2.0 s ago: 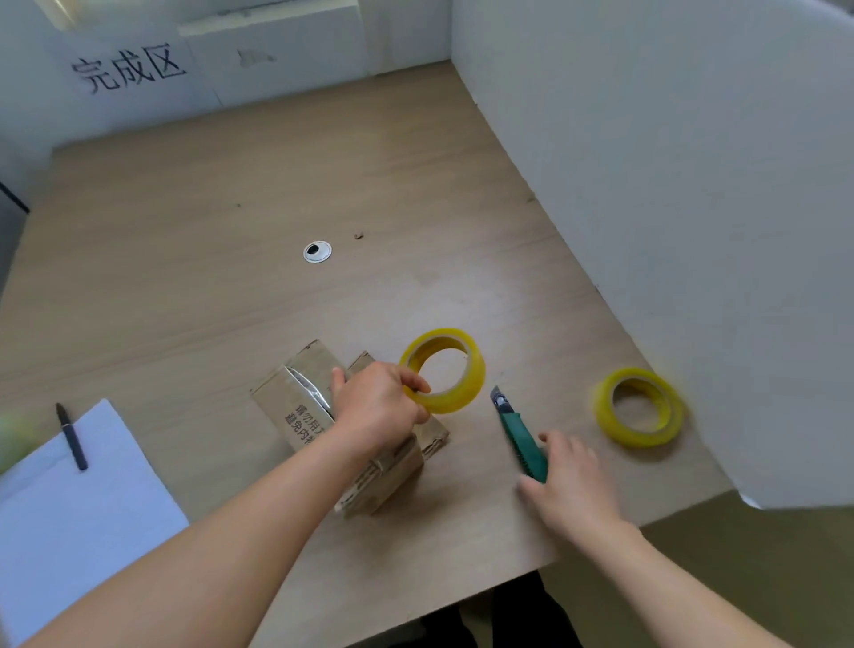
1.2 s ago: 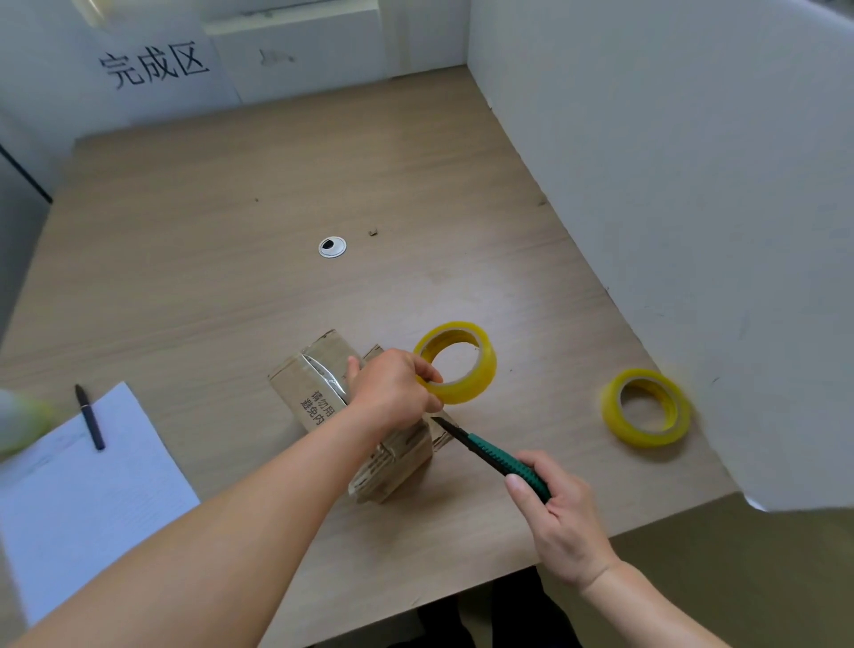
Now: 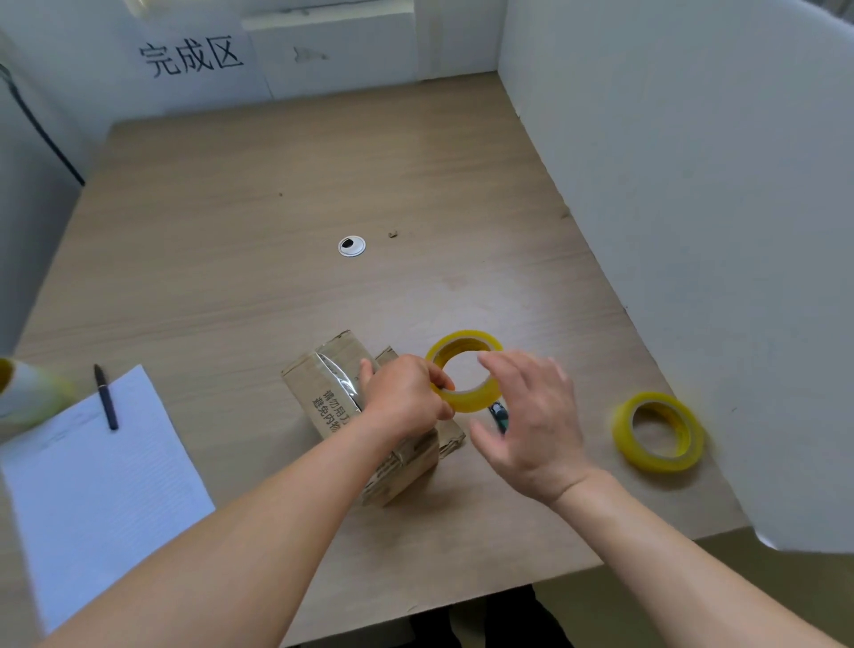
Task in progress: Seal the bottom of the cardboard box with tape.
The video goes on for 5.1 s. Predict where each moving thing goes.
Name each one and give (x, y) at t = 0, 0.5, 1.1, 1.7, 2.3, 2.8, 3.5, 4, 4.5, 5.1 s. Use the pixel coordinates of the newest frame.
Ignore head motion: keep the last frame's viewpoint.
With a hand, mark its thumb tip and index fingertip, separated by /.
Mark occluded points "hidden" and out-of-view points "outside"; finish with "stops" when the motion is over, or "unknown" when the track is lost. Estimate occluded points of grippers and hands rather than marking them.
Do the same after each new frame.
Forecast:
small printed cardboard box: (367, 414) (367, 414) (361, 405) (368, 406) (351, 382) (301, 347) (339, 345) stops
yellow tape roll: (466, 370) (453, 394) (445, 409) (469, 334) (481, 337) (471, 345) (446, 414) (429, 428) (439, 352) (432, 341)
left hand: (455, 401)/(451, 389) (447, 409)/(434, 384) (450, 433)/(424, 378) (422, 407)/(432, 377) (363, 393)/(325, 322) (384, 384)/(370, 326) (421, 402)/(425, 402) (371, 417)/(375, 436) (329, 395)/(330, 411) (321, 386)/(326, 407)
right hand: (474, 415)/(485, 357) (450, 410)/(428, 372) (442, 417)/(424, 415) (455, 346)/(457, 349) (476, 348)/(473, 349) (466, 355)/(463, 356) (425, 404)/(417, 411) (419, 423)/(391, 373) (406, 362)/(399, 335) (401, 373)/(396, 351)

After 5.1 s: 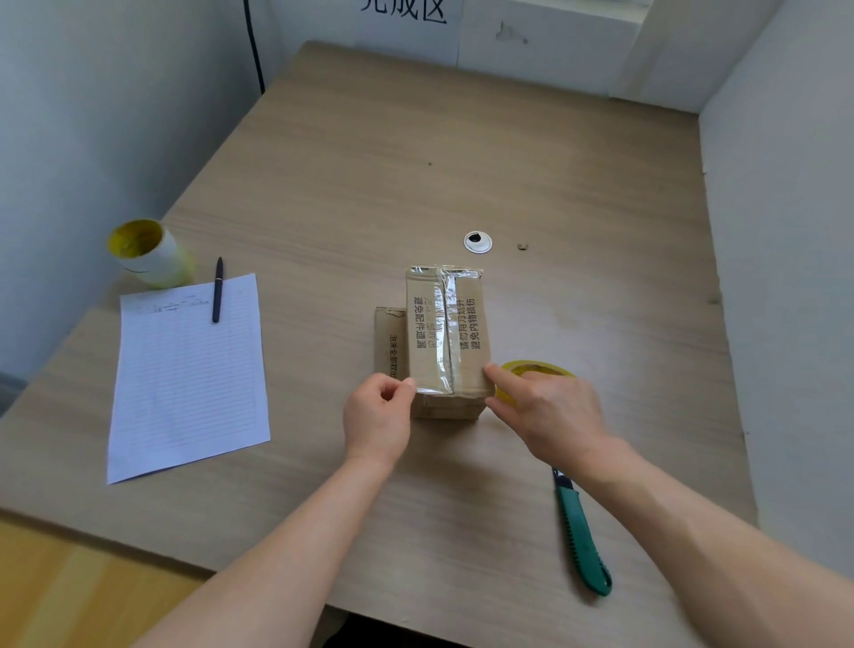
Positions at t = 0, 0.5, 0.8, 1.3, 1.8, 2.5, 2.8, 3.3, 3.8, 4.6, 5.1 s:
small printed cardboard box: (440, 343) (446, 336) (440, 342) (425, 354) (422, 354) (423, 383) stops
yellow tape roll: (536, 383) (525, 375) (515, 390) (512, 402) (508, 418) (551, 354) (544, 362) (547, 360) (546, 355) (550, 341) (541, 381)
green utility knife: (580, 530) (580, 530) (580, 530) (580, 530) (580, 530) (580, 530) (580, 530) (567, 501) (542, 464) (570, 500) (570, 500)
left hand: (411, 375)/(407, 397) (447, 397)/(457, 350) (439, 411)/(450, 349) (462, 406)/(461, 367) (455, 400)/(504, 355) (514, 396)/(522, 385) (502, 389)/(519, 381) (517, 394)/(517, 383) (519, 394)/(520, 382) (523, 386)/(527, 372) (521, 383)/(536, 351)
right hand: (492, 399)/(494, 375) (487, 396)/(491, 368) (481, 415)/(487, 379) (468, 421)/(477, 392) (505, 437)/(491, 395) (531, 381)/(534, 368) (569, 424)/(600, 406) (566, 519)/(559, 522) (535, 479)/(532, 459) (548, 471)/(571, 432) (533, 391)/(539, 342)

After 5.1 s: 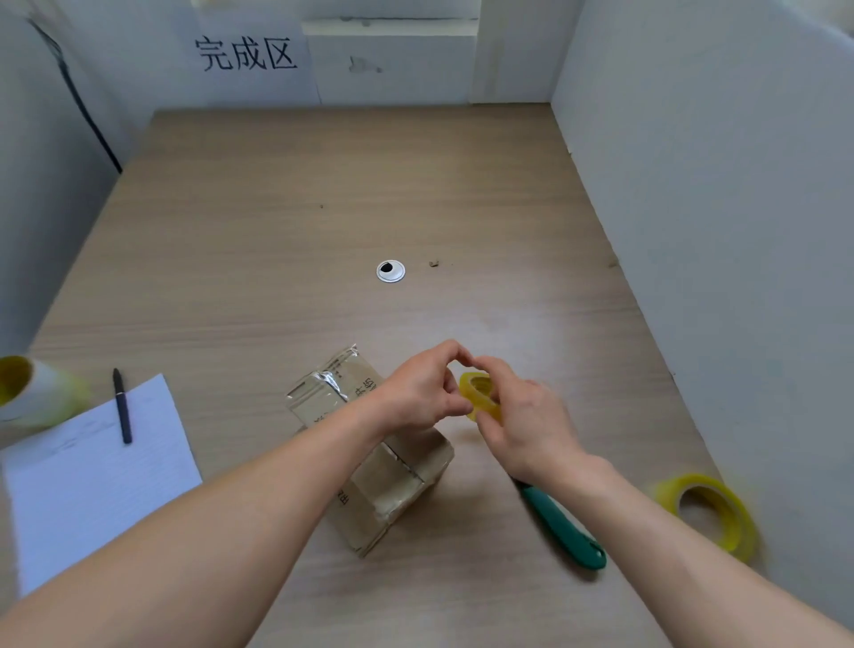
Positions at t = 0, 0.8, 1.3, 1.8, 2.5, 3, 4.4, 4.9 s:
small printed cardboard box: (370, 446) (370, 446) (368, 433) (379, 420) stops
yellow tape roll: (484, 398) (500, 432) (526, 465) (547, 489) (549, 480) stops
left hand: (467, 405)/(471, 369) (476, 397)/(490, 378) (439, 508)/(388, 420) (411, 493)/(394, 420) (386, 447)/(393, 419) (366, 446)/(335, 419) (370, 359)/(326, 335) (373, 339)/(372, 337)
right hand: (480, 409)/(472, 360) (490, 401)/(507, 416) (523, 472)/(534, 479) (527, 544)/(519, 505) (438, 417)/(420, 400) (440, 424)/(416, 408) (392, 358)/(406, 327) (391, 362)/(404, 326)

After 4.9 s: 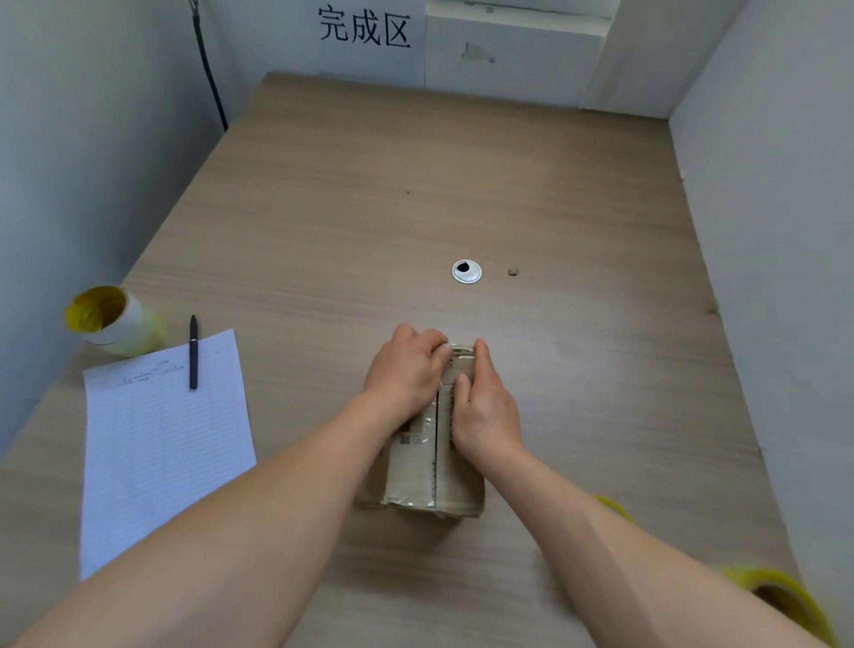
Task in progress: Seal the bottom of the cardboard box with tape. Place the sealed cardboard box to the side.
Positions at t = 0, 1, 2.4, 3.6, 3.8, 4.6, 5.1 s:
small printed cardboard box: (434, 430) (432, 438) (463, 417) (685, 282) (712, 255) (768, 240) (796, 246)
left hand: (447, 343)/(445, 340) (457, 521)/(400, 413) (434, 455)/(445, 407) (614, 287)/(636, 285) (650, 261)/(664, 259) (704, 240)/(716, 246) (614, 262)/(597, 250)
right hand: (462, 372)/(482, 337) (458, 474)/(471, 410) (489, 424)/(508, 388) (737, 311)/(743, 296) (763, 280)/(762, 258) (784, 278)/(795, 260) (734, 300)/(740, 287)

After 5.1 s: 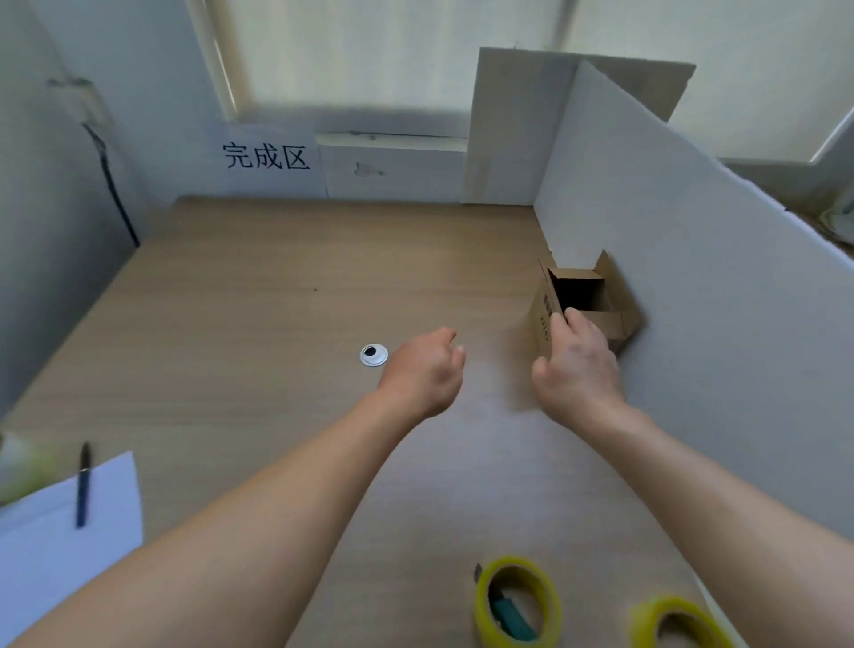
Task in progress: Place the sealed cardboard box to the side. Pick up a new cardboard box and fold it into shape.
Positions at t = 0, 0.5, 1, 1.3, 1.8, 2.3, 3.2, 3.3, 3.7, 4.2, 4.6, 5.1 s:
left hand: (456, 341)/(448, 330) outside/(7, 615) unknown
right hand: (554, 357)/(555, 346) (301, 494)/(290, 485) outside unknown

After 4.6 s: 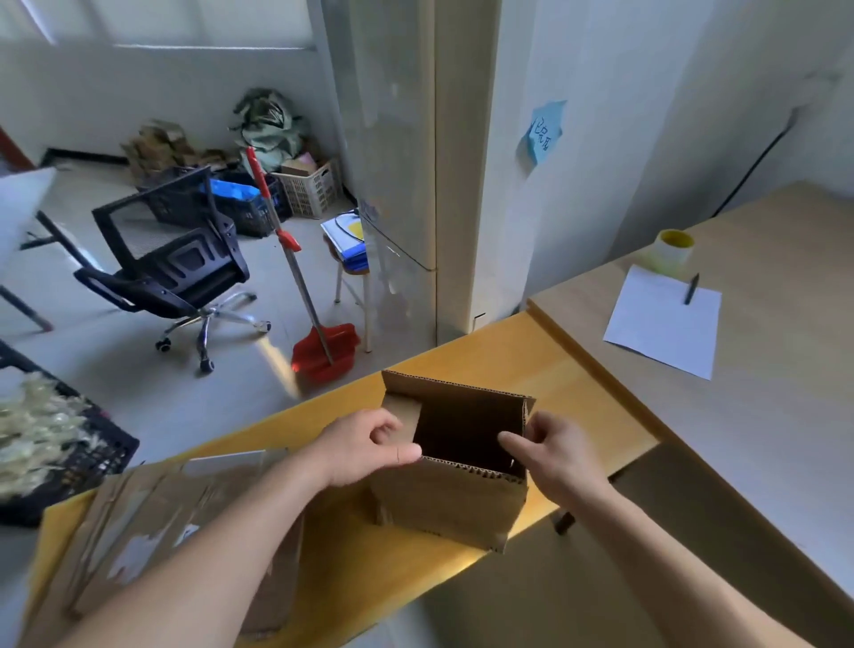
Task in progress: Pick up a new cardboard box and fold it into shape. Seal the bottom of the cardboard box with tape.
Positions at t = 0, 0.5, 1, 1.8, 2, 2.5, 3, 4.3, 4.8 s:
cardboard box with white label: (451, 458) (451, 458) (464, 439) outside outside outside outside outside outside
left hand: (424, 450)/(403, 435) (408, 437)/(370, 371) (428, 373)/(426, 378) (846, 363)/(853, 370) outside outside outside outside outside
right hand: (501, 432)/(525, 449) (500, 456)/(544, 404) (507, 406)/(504, 395) outside outside outside outside outside outside

